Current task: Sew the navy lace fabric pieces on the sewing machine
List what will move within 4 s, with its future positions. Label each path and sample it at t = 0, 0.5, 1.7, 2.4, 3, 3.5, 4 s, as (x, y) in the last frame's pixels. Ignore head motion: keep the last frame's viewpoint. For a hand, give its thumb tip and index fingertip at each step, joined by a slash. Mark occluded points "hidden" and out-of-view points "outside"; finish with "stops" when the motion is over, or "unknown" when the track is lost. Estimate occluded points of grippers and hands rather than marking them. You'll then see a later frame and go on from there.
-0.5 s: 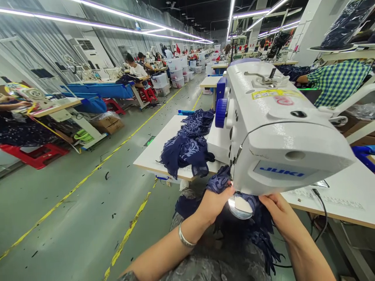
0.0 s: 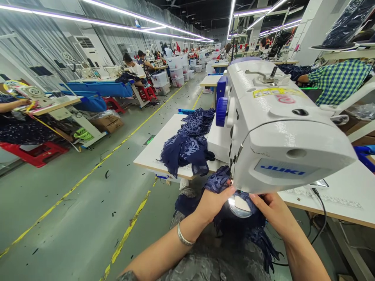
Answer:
navy lace fabric piece: (238, 222) (238, 221) (238, 222) (238, 222) (234, 220) (229, 222) (232, 218)
left hand: (236, 187)/(232, 184) (234, 186)/(231, 188) (232, 183)/(226, 190) (233, 183)/(228, 187) unknown
right hand: (251, 193)/(245, 185) (259, 191)/(252, 181) (258, 194)/(252, 183) (258, 195)/(254, 191) (259, 196)/(256, 191) (254, 194)/(251, 190) (257, 197)/(255, 196)

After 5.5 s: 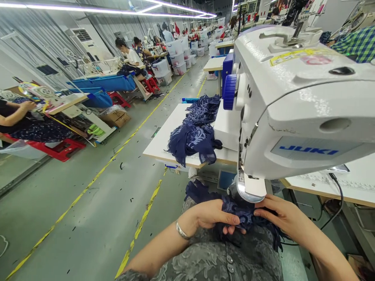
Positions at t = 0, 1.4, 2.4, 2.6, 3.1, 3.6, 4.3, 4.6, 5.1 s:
navy lace fabric piece: (237, 216) (250, 203) (247, 208) stops
left hand: (243, 224)/(238, 232) (246, 174)/(245, 164) (247, 177)/(245, 177) (248, 177)/(246, 176) (251, 179)/(244, 180) (251, 177)/(246, 176) (242, 172)/(239, 170) stops
right hand: (255, 210)/(253, 212) (276, 136)/(275, 133) (271, 179)/(270, 178) (270, 186)/(265, 182) (269, 188)/(254, 181) (255, 176)/(250, 172) (269, 180)/(260, 171) (267, 178)/(259, 168) (268, 178)/(261, 168)

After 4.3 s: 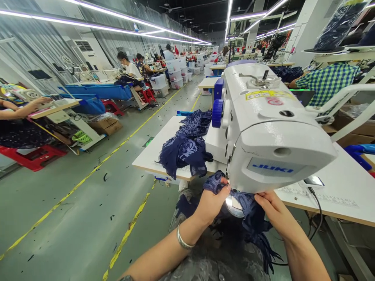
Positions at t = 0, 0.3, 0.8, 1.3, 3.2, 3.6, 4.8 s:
left hand: (230, 186)/(228, 185) (228, 186)/(227, 186) (230, 186)/(228, 187) (231, 185)/(229, 184) (208, 184)/(214, 192) (218, 197)/(220, 205) (224, 200)/(222, 192)
right hand: (255, 194)/(247, 186) (254, 192)/(246, 182) (255, 192)/(248, 182) (255, 193)/(250, 185) (249, 194)/(246, 194) (273, 212)/(274, 216) (250, 204)/(256, 214)

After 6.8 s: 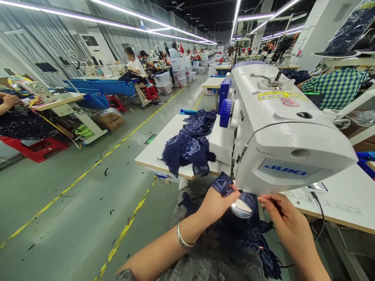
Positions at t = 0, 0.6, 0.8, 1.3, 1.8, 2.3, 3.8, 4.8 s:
left hand: (241, 193)/(241, 186) (241, 192)/(238, 191) (242, 193)/(239, 193) (244, 193)/(237, 193) (243, 193)/(236, 192) (238, 188)/(236, 187) (237, 186)/(234, 186) unknown
right hand: (262, 202)/(262, 198) (260, 202)/(257, 197) (260, 201)/(254, 199) (254, 200)/(248, 197) (246, 191)/(240, 183) (254, 192)/(246, 185) (258, 194)/(256, 191) (254, 191)/(250, 191)

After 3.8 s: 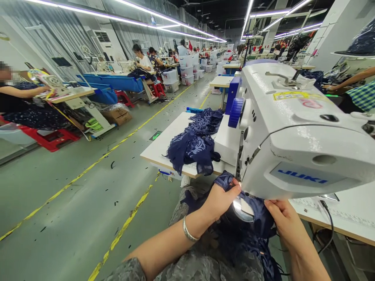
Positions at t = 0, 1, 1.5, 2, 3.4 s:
navy lace fabric piece: (244, 226) (239, 223) (242, 222) (244, 239) (246, 235)
right hand: (263, 198)/(261, 195) (259, 195)/(255, 194) (266, 207)/(266, 209) (290, 249)/(294, 260) (262, 222)/(264, 232)

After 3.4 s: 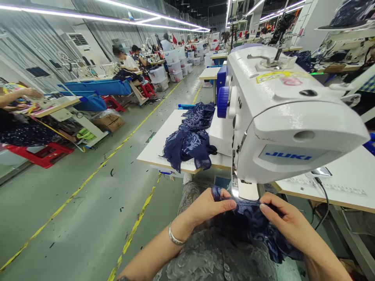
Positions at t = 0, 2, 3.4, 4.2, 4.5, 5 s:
navy lace fabric piece: (247, 219) (242, 213) (246, 215) stops
left hand: (237, 203)/(230, 206) (241, 184)/(240, 182) (246, 184)/(241, 184) (245, 183)/(242, 183) (242, 182)/(241, 181) (238, 178)/(236, 175)

